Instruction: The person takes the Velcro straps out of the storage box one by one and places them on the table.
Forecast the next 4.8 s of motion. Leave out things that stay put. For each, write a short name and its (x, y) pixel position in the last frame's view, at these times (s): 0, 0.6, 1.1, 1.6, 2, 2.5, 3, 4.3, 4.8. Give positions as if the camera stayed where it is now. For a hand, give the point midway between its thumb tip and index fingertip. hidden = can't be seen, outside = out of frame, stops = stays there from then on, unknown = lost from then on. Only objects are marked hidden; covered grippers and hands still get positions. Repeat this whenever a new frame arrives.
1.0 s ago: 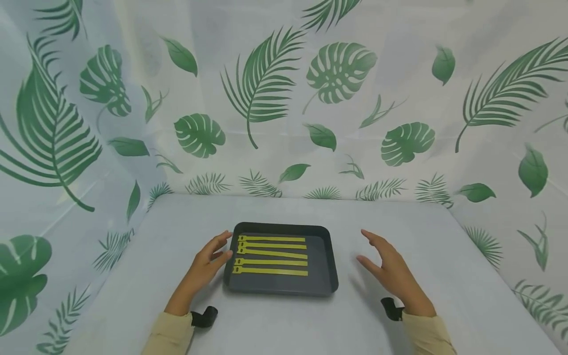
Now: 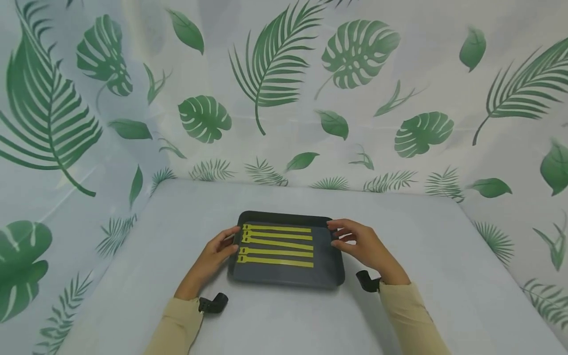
yellow Velcro strap: (276, 261) (276, 261) (276, 261) (275, 261) (274, 262) (277, 263) (282, 253) (325, 251) (342, 254)
right hand: (339, 234) (312, 241) (294, 252) (290, 259) (290, 260) (295, 259) (302, 252) (333, 240) (351, 245)

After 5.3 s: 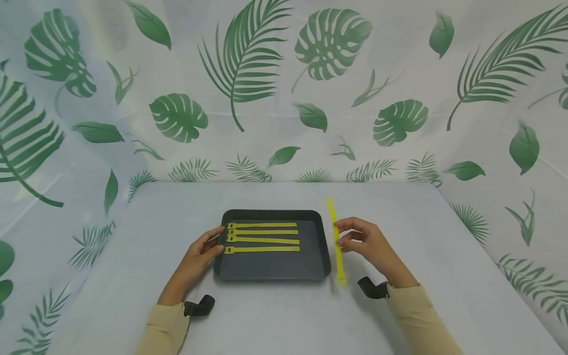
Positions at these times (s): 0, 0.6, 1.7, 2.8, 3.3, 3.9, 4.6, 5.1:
yellow Velcro strap: (337, 242) (340, 243) (338, 246) (319, 242) stops
right hand: (345, 235) (345, 232) (343, 237) (332, 222) (318, 222) (298, 223) (280, 235) (274, 240)

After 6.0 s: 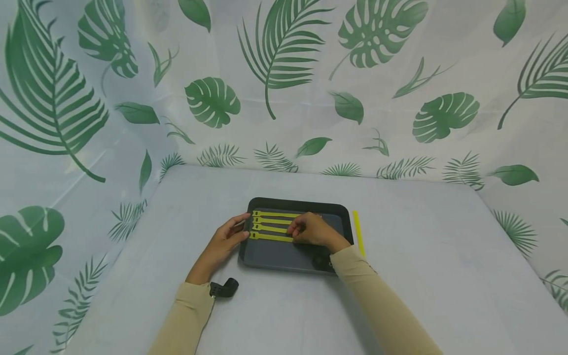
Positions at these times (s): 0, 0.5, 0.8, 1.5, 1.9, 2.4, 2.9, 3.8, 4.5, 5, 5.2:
yellow Velcro strap: (287, 239) (290, 239) (292, 239) (300, 232) (306, 232) (314, 230) (323, 227) (345, 231) (358, 236) (367, 237) (373, 239)
right hand: (301, 238) (304, 239) (307, 239) (312, 230) (315, 225) (321, 221) (329, 219) (352, 218) (365, 223) (375, 226) (379, 227)

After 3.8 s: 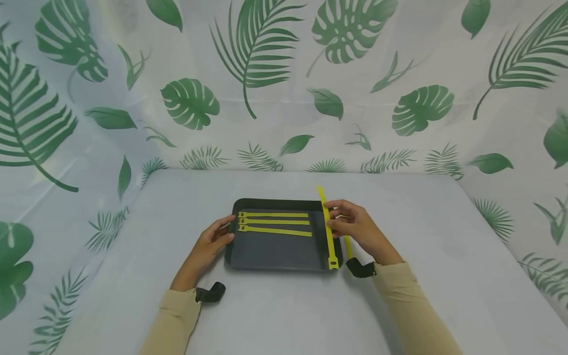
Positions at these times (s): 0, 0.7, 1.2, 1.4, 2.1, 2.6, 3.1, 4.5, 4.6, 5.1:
yellow Velcro strap: (328, 228) (347, 232) (360, 235) (366, 236) (370, 240) (369, 242) (337, 231) stops
right hand: (335, 214) (349, 219) (359, 221) (363, 221) (366, 229) (366, 234) (367, 230) (329, 212) (326, 211) (310, 210)

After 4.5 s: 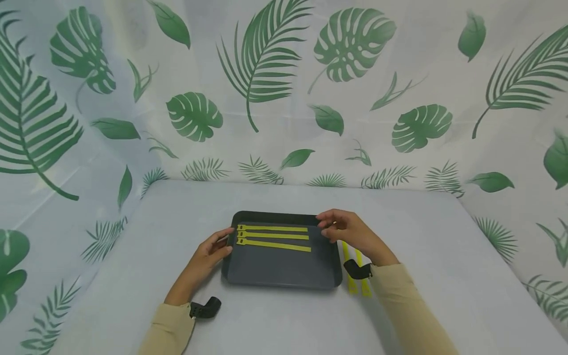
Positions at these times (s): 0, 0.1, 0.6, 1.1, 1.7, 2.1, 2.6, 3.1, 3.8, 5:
yellow Velcro strap: (274, 245) (274, 245) (274, 245) (274, 245) (274, 245) (274, 245) (273, 244) (275, 244) (278, 237) (292, 239)
right hand: (329, 225) (325, 224) (309, 223) (300, 227) (289, 232) (286, 237) (286, 241) (286, 241) (291, 237) (301, 228)

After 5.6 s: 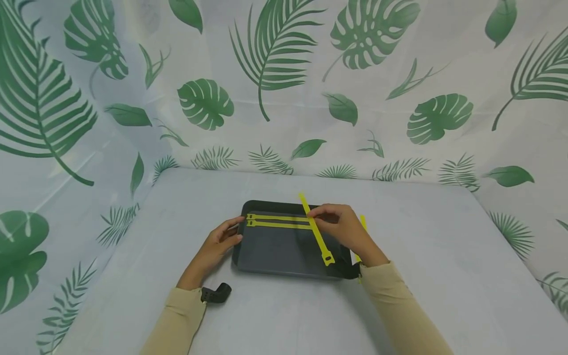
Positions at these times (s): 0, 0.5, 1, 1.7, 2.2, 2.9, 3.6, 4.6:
yellow Velcro strap: (315, 229) (321, 226) (333, 230) (348, 234) (357, 238) (370, 242) (383, 245) (383, 252)
right hand: (321, 219) (330, 222) (341, 222) (357, 223) (366, 225) (379, 226) (389, 235) (392, 240)

